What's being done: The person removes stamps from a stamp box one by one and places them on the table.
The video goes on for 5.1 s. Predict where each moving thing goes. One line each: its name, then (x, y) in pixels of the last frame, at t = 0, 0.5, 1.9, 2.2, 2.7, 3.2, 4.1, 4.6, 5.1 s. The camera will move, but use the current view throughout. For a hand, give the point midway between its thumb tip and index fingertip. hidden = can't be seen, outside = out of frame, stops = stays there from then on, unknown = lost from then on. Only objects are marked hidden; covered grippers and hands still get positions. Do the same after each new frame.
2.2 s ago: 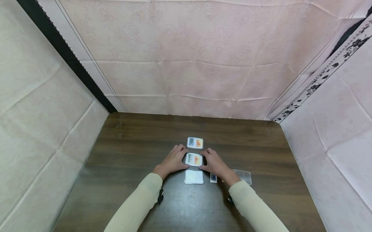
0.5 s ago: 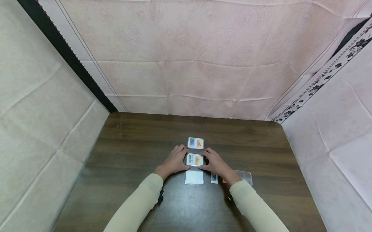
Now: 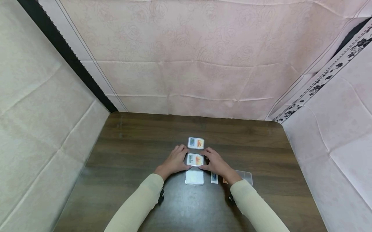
clear plastic lid: (195, 160) (196, 159) (196, 160) (196, 159) (196, 158) (198, 158) (215, 157) (226, 155) (235, 157)
right hand: (198, 161) (198, 161) (198, 161) (198, 161) (199, 160) (200, 159) (218, 158) (229, 156) (238, 158)

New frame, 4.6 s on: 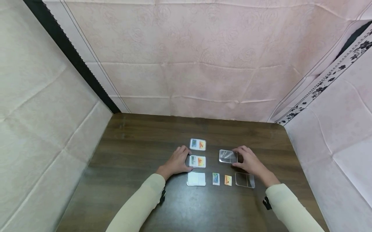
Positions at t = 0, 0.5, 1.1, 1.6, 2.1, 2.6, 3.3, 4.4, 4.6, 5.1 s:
clear plastic lid: (228, 157) (237, 158) (244, 160) stops
right hand: (231, 158) (240, 160) (247, 162) (249, 163) (247, 162) (247, 160) (234, 157) (206, 160) (204, 161) (202, 162)

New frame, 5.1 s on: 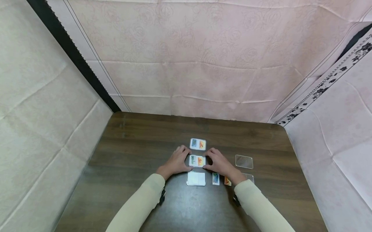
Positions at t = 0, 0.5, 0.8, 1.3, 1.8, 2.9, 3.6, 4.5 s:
orange stamp: (200, 161) (200, 161) (200, 161) (201, 161) (201, 160) (208, 158) (226, 158) (229, 162)
right hand: (202, 162) (201, 161) (201, 161) (203, 159) (200, 161) (208, 156) (226, 155) (228, 159)

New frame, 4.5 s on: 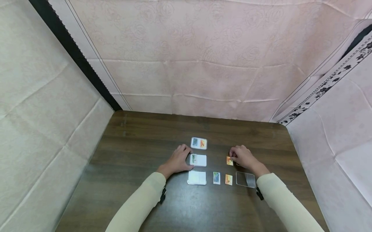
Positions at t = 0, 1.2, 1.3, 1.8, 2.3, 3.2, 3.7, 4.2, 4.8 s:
green and white stamp: (194, 160) (194, 160) (194, 160) (194, 160) (194, 160) (194, 159) (195, 158) (197, 157) (209, 156)
right hand: (229, 158) (218, 156) (216, 156) (202, 158) (196, 159) (195, 159) (195, 157) (197, 154) (209, 151)

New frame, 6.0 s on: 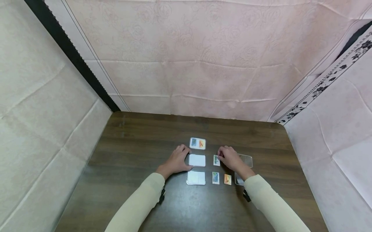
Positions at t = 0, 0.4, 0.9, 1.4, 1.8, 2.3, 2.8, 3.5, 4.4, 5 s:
left hand: (191, 160) (191, 160) (191, 156) (190, 146) (191, 142) stops
right hand: (216, 157) (216, 155) (213, 150) (207, 147) (204, 144) stops

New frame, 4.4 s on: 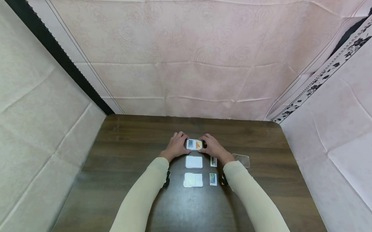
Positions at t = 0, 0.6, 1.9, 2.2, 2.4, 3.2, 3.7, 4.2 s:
clear plastic lid: (195, 144) (196, 144) (211, 140) (217, 141) (223, 141) (236, 145) stops
right hand: (197, 145) (197, 145) (214, 141) (220, 142) (226, 142) (240, 145) stops

